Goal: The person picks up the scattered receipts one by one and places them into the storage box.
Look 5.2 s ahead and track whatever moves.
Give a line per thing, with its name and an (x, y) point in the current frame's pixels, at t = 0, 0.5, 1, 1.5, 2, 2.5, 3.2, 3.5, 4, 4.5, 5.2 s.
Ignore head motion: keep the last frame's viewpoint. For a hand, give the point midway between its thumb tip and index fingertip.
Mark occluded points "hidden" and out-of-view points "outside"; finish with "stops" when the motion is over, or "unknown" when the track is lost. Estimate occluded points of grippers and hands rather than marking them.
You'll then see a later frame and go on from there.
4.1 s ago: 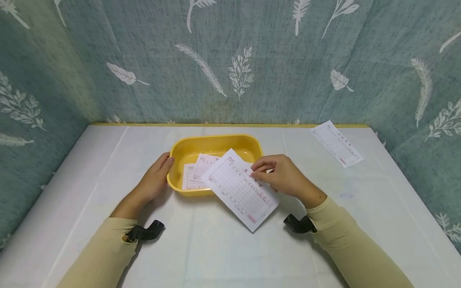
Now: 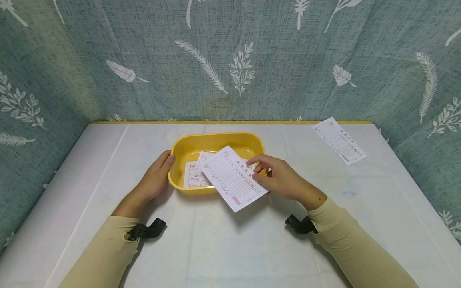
white receipt with red print: (233, 178) (232, 184) (232, 180) (230, 180) (230, 183) (229, 184) (232, 183) (235, 178) (235, 173) (234, 169) (230, 169)
right hand: (244, 171) (245, 175) (245, 176) (243, 178) (242, 177) (244, 177) (248, 165) (251, 160) (250, 156) (246, 152) (242, 153)

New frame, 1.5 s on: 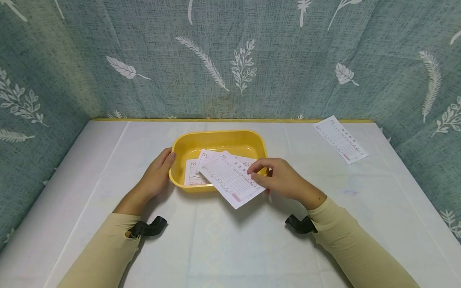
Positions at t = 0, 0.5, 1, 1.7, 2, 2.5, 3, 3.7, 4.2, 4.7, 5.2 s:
white receipt with red print: (231, 178) (231, 182) (230, 183) (233, 181) (236, 177) (236, 172) (235, 168) (231, 167) (224, 166) stops
right hand: (244, 177) (243, 176) (245, 175) (249, 164) (252, 158) (251, 154) (247, 151) (243, 151) (249, 149) (278, 144) (304, 147)

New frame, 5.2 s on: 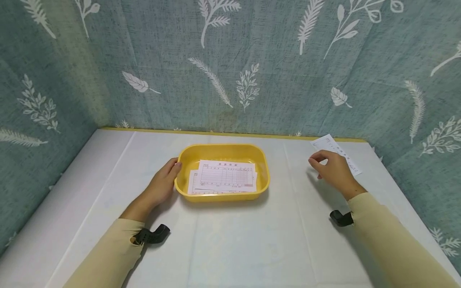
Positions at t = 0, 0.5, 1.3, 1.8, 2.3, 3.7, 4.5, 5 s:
right hand: (302, 160) (328, 164) (361, 169) (354, 171) (353, 172) (348, 170) stops

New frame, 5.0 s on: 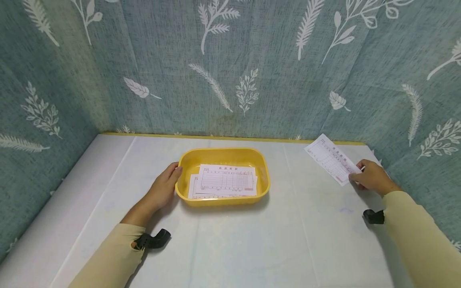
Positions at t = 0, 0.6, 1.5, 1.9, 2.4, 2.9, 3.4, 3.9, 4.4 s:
white receipt with red print: (333, 159) (332, 159) (322, 159) (318, 156) (310, 157) (299, 156) (286, 156) (263, 163) (247, 165)
right hand: (346, 174) (348, 171) (339, 170) (335, 166) (328, 165) (318, 167) (305, 169) (285, 173) (271, 174)

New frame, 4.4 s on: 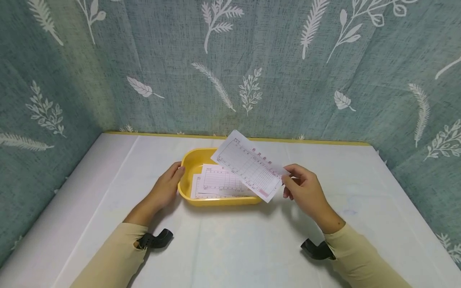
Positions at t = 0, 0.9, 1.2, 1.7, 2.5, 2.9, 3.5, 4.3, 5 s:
white receipt with red print: (250, 166) (244, 174) (243, 175) (241, 178) (241, 177) (240, 177) (241, 177) (241, 178) (244, 180)
right hand: (274, 174) (268, 181) stops

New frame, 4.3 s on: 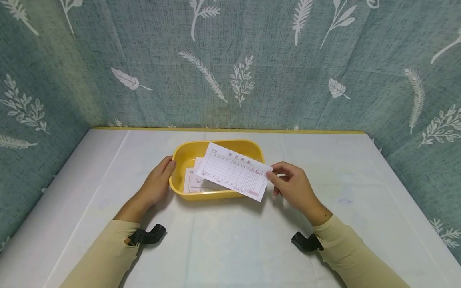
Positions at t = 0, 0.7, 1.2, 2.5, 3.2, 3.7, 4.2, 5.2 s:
white receipt with red print: (234, 171) (237, 174) (236, 173) (233, 173) (230, 173) (231, 169) (225, 170) (223, 170)
right hand: (260, 174) (259, 174) (260, 174) (257, 174) (256, 174) (251, 171) (248, 171) (245, 168)

